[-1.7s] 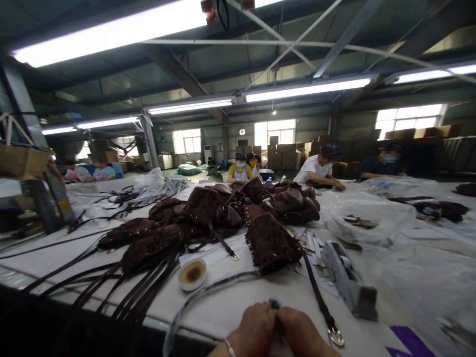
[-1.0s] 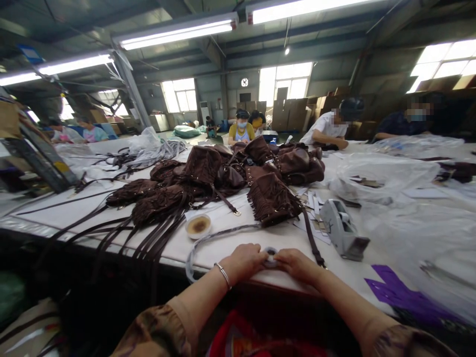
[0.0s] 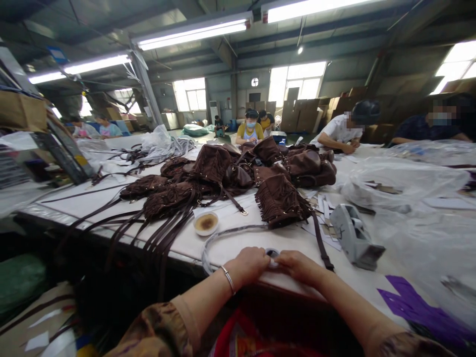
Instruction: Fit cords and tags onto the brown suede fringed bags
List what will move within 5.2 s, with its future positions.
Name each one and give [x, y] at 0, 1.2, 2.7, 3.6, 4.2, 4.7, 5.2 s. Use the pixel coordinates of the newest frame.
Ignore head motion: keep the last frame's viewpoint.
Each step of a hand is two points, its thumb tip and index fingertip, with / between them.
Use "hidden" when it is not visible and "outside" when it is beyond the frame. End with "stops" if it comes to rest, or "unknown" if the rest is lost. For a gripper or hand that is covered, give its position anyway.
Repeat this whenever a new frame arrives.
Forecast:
bag strap wrapped in white paper: [272, 258] [270, 252] stops
right hand: [279, 267]/[278, 271] [276, 266]/[271, 265] [276, 265]/[273, 263] [278, 266]/[272, 263] [274, 266]/[270, 264] [277, 265]/[271, 262] [311, 239]/[305, 236]

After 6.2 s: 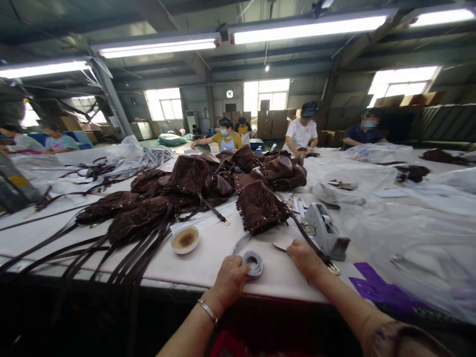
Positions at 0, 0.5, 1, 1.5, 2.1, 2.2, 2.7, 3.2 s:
bag strap wrapped in white paper: [252, 263] [252, 262] [253, 263] [252, 263] [252, 264] [252, 263] [248, 252] [241, 246]
tan cardboard strip: [278, 248] [280, 250] [282, 249] [284, 248] [288, 256] [281, 251] [272, 253] [254, 252]
tan cardboard strip: hidden hidden hidden [283, 239] [290, 234] stops
left hand: [248, 276]/[250, 273] [248, 276]/[250, 272] [247, 276]/[251, 271] [246, 277]/[249, 273] [250, 278]/[246, 272] [251, 278]/[246, 270] [246, 266]/[247, 267] [239, 248]/[242, 253]

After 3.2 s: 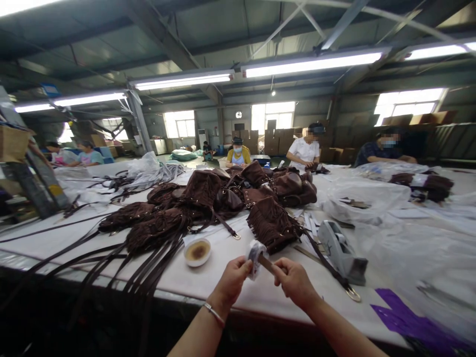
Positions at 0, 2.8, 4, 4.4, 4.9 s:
bag strap wrapped in white paper: [255, 259] [286, 266] [290, 300] [290, 299] [283, 291]
tan cardboard strip: [269, 265] [281, 259] hidden hidden hidden
left hand: [253, 261]/[256, 267] [290, 276]/[280, 282] [295, 307]/[290, 312] [294, 308]/[286, 312] [294, 306]/[282, 311]
right hand: [271, 264]/[274, 275] [297, 299]/[295, 301] [292, 290]/[287, 290] [294, 293]/[289, 296] [292, 292]/[292, 299]

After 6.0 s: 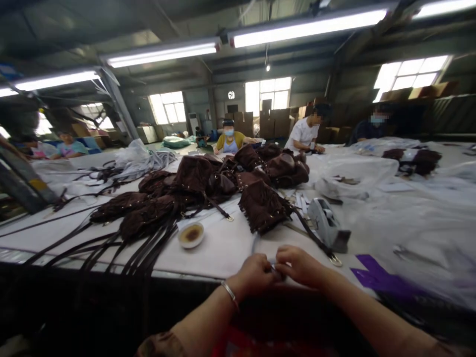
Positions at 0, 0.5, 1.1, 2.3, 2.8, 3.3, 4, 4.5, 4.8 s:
bag strap wrapped in white paper: [274, 268] [275, 271] [273, 261] hidden [268, 253] [265, 254] stops
right hand: [278, 267]/[283, 276] [276, 269]/[279, 273] [275, 267]/[278, 273] [297, 255]/[290, 246] [345, 221]/[344, 229] unknown

